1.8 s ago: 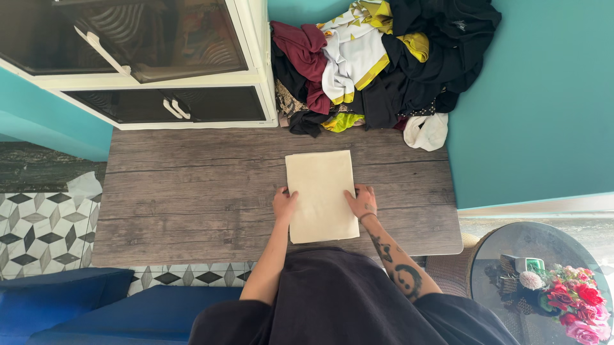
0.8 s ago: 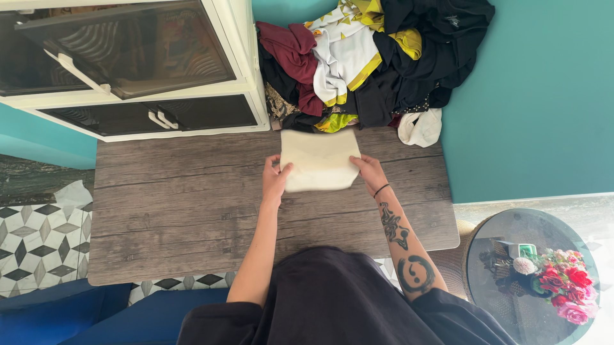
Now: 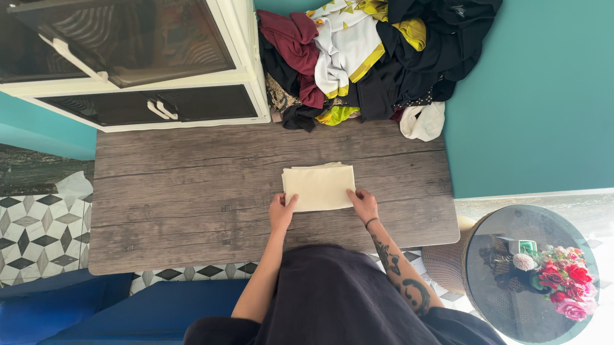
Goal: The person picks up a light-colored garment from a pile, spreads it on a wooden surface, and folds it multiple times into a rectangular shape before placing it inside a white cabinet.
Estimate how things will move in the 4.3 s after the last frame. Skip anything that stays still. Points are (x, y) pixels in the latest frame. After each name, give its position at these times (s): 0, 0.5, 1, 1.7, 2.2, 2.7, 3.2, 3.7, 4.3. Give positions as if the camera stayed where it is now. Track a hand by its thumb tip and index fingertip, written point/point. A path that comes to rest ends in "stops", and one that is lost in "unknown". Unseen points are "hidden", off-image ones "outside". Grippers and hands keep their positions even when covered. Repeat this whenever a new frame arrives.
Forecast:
left hand: (296, 196)/(288, 197) (290, 187)/(291, 187) (292, 181)/(291, 179) (294, 173)/(291, 168) (290, 163)/(290, 165) (290, 163)/(291, 164) (291, 161)/(290, 162) (317, 183)/(313, 165) (318, 181)/(311, 158)
right hand: (348, 191)/(354, 194) (352, 177)/(346, 178) (350, 182)/(350, 185) (344, 168)/(345, 166) (345, 157)/(345, 157) (345, 156)/(343, 157) (346, 156)/(348, 156) (317, 176)/(315, 160) (317, 172)/(325, 150)

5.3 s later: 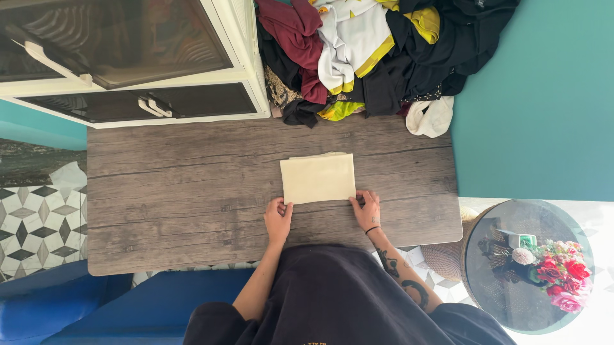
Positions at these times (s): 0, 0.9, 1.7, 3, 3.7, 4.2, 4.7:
cream folded garment: (319, 178) (321, 188) (317, 189) (320, 188) (319, 191) (320, 207) (308, 214)
left hand: (292, 203)/(284, 200) (291, 200)/(286, 198) (287, 188)/(286, 180) (311, 186)/(309, 172) (301, 185)/(287, 170) (295, 209)/(287, 206) (282, 218)/(282, 213)
right hand: (351, 199)/(355, 195) (351, 195)/(351, 197) (350, 186)/(351, 188) (313, 186)/(311, 170) (333, 182)/(347, 163) (351, 202)/(362, 195) (316, 219)/(326, 223)

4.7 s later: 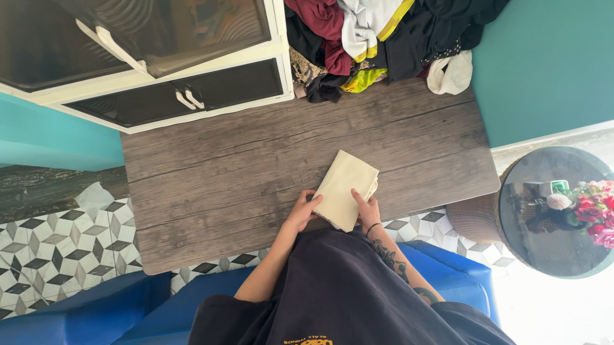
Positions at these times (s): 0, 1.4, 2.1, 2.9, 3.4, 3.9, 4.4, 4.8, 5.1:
cream folded garment: (344, 190) (296, 174) (290, 177) (275, 175) stops
left hand: (321, 196)/(317, 193) (283, 176)/(280, 179) (278, 187)/(266, 184) (268, 198)/(257, 198) (266, 210)/(255, 202) (246, 187)/(243, 186) (265, 166)/(256, 147) (261, 160)/(250, 145) (214, 121)/(192, 109)
right hand: (355, 192)/(362, 197) (308, 189)/(323, 170) (305, 192)/(318, 175) (268, 163)/(283, 142) (244, 183)/(250, 156) (248, 200)/(252, 170) (251, 209)/(255, 184) (266, 215)/(258, 196) (281, 210)/(291, 183)

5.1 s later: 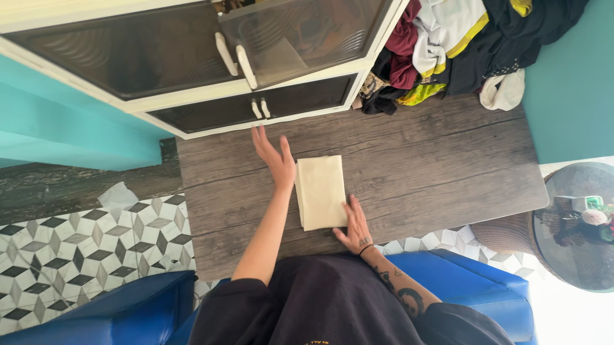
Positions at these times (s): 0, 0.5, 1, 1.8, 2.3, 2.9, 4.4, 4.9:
cream folded garment: (321, 193) (321, 193) (321, 193) (330, 216) (331, 177) (322, 153) outside outside
smoky translucent cabinet door with white handle: (302, 38) (337, 56) (428, 86) (446, 55) stops
left hand: (285, 140)/(262, 126) (310, 136)/(289, 122) (419, 170)/(422, 161) (327, 227)/(329, 200) (318, 181)/(318, 159) (305, 146)/(297, 126) outside outside
right hand: (334, 228)/(345, 201) (337, 209)/(349, 197) (331, 208)/(344, 202) (344, 219)/(330, 200) (384, 126)/(338, 114) (340, 162)/(344, 125) outside outside

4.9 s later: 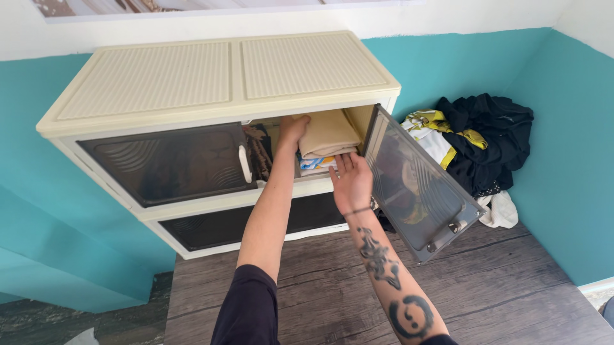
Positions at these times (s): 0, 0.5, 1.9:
smoky translucent cabinet door with white handle: (419, 184) (419, 184) (348, 168)
left hand: (308, 116)/(303, 110) (355, 131)/(341, 111) outside/(335, 329)
right hand: (357, 155)/(348, 145) (399, 247)/(386, 237) (314, 246)/(323, 220)

